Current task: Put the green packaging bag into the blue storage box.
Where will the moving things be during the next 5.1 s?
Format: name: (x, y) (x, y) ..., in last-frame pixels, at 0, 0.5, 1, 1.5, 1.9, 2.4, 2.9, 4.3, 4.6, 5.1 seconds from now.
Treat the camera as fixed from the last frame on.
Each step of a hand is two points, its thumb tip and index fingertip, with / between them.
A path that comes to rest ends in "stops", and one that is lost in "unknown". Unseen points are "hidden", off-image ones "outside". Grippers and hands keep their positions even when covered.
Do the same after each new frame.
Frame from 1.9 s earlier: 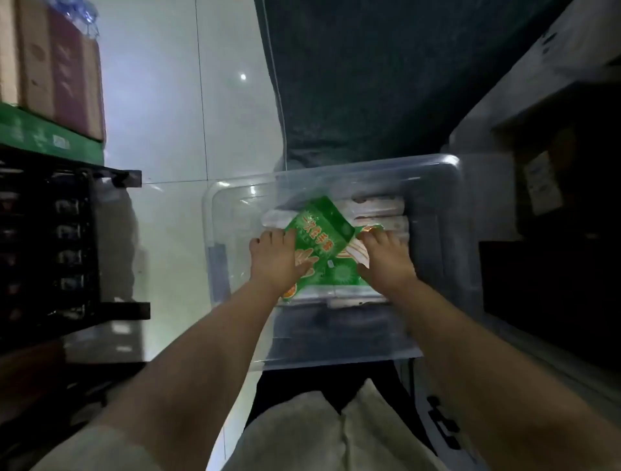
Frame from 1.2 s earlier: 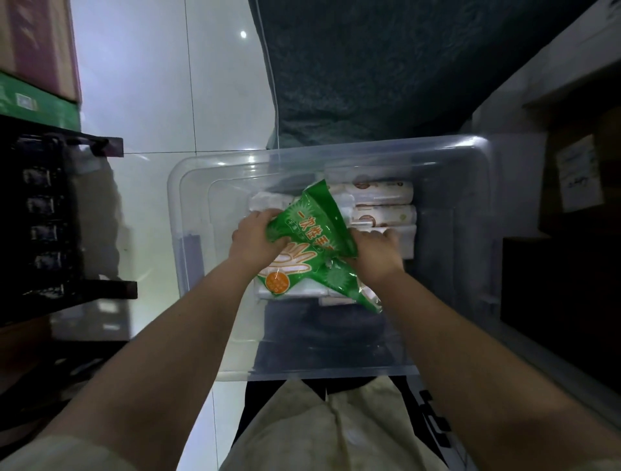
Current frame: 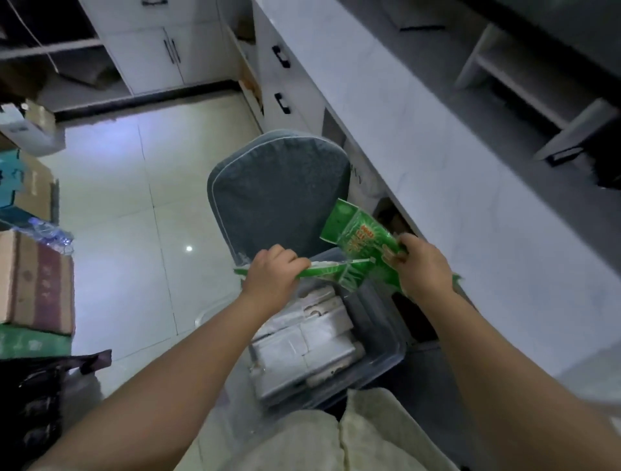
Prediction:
green glove packet: (309, 271) (556, 294) outside outside outside outside outside outside outside outside
green glove packet: (374, 243) outside outside outside outside hidden hidden hidden hidden outside
left hand: (290, 280)/(303, 267) (526, 293)/(570, 292) outside unknown
right hand: (393, 254)/(397, 251) outside unknown

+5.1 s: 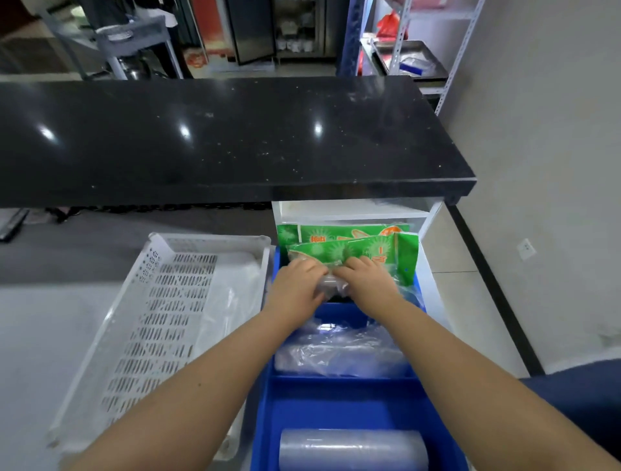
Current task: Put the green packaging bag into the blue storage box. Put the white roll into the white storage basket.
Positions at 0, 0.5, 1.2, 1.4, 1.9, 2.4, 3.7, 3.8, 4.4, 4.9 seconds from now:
crumpled clear plastic gloves: (333, 284) (345, 285) (341, 286) (319, 292) stops
left hand: (324, 292)/(326, 274) (324, 293)/(329, 279) (321, 285)/(321, 274) (285, 280)/(284, 264) (19, 468)/(1, 442) outside outside outside outside outside
right hand: (348, 290)/(332, 269) (370, 294)/(360, 286) (364, 282)/(351, 270) (320, 288)/(309, 274) (83, 442)/(59, 423) outside outside outside outside outside

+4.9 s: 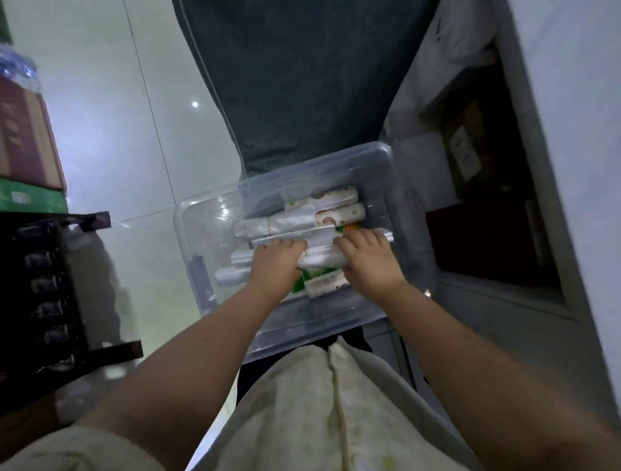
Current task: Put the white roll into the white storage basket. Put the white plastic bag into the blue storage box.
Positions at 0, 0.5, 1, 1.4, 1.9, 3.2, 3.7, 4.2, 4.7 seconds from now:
flat white roll of bags with rubber band: (312, 253) (405, 266) outside outside outside outside outside stops
left hand: (297, 267)/(303, 248) (384, 278)/(403, 251) outside outside outside outside outside (359, 273)/(353, 234) (244, 278)/(245, 251)
right hand: (354, 270)/(340, 242) (500, 347)/(508, 321) outside outside outside outside outside (444, 295)/(462, 251) (308, 283)/(306, 257)

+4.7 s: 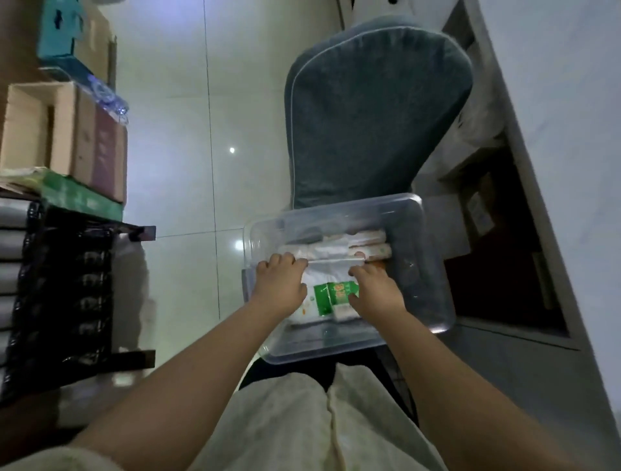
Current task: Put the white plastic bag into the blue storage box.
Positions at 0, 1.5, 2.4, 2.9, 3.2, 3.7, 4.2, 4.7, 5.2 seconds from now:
bundle of white plastic bags: (315, 252) (311, 254) (458, 296) outside outside outside outside outside outside
left hand: (302, 282)/(304, 261) (306, 255)/(304, 247) (462, 300)/(477, 297) outside outside outside outside outside outside
right hand: (352, 293)/(352, 273) (323, 285)/(316, 275) (475, 341)/(477, 333) outside outside outside outside outside outside

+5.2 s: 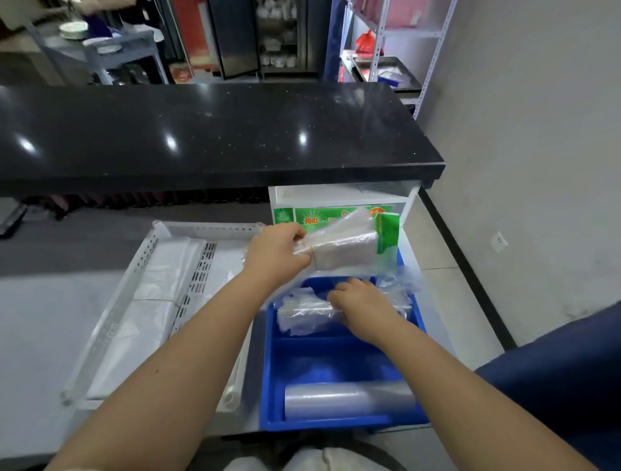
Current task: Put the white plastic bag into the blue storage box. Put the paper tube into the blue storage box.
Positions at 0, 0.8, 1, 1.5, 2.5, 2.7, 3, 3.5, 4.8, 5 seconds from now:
bundle of white plastic bags: (318, 250) (342, 289) (348, 289) stops
folded clear plastic bags: (335, 309) (370, 321) (357, 304) (333, 306) (350, 303) stops
left hand: (311, 253)/(308, 239) (337, 298)/(334, 281) (321, 271)/(324, 258) (316, 319)/(319, 301) (266, 305)/(265, 290) (195, 350)/(185, 330) outside outside outside outside
right hand: (345, 309)/(333, 303) (385, 327)/(369, 321) (376, 313)/(367, 311) (335, 325)/(332, 312) (310, 312)/(299, 304) (240, 344)/(225, 335) outside outside outside outside

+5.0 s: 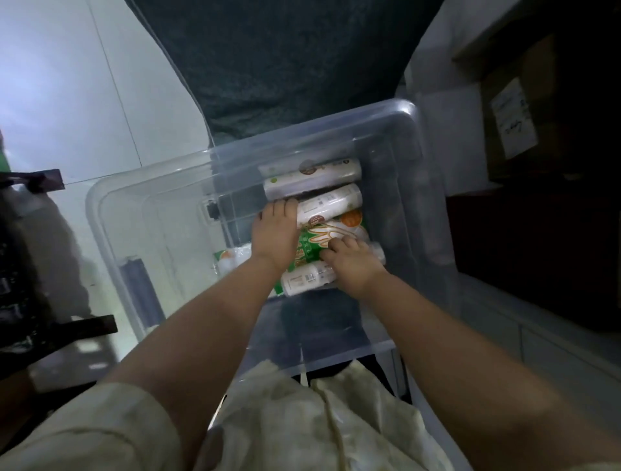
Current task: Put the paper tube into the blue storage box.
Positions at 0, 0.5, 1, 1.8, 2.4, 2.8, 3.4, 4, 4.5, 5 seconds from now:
printed paper tube: (318, 208) (375, 211) hidden outside outside outside outside outside outside hidden
printed paper tube: (330, 272) outside hidden hidden hidden hidden hidden hidden hidden hidden
left hand: (300, 227)/(292, 202) (300, 258)/(317, 183) unknown
right hand: (332, 275)/(322, 253) (391, 338)/(385, 288) outside outside outside outside outside outside outside outside

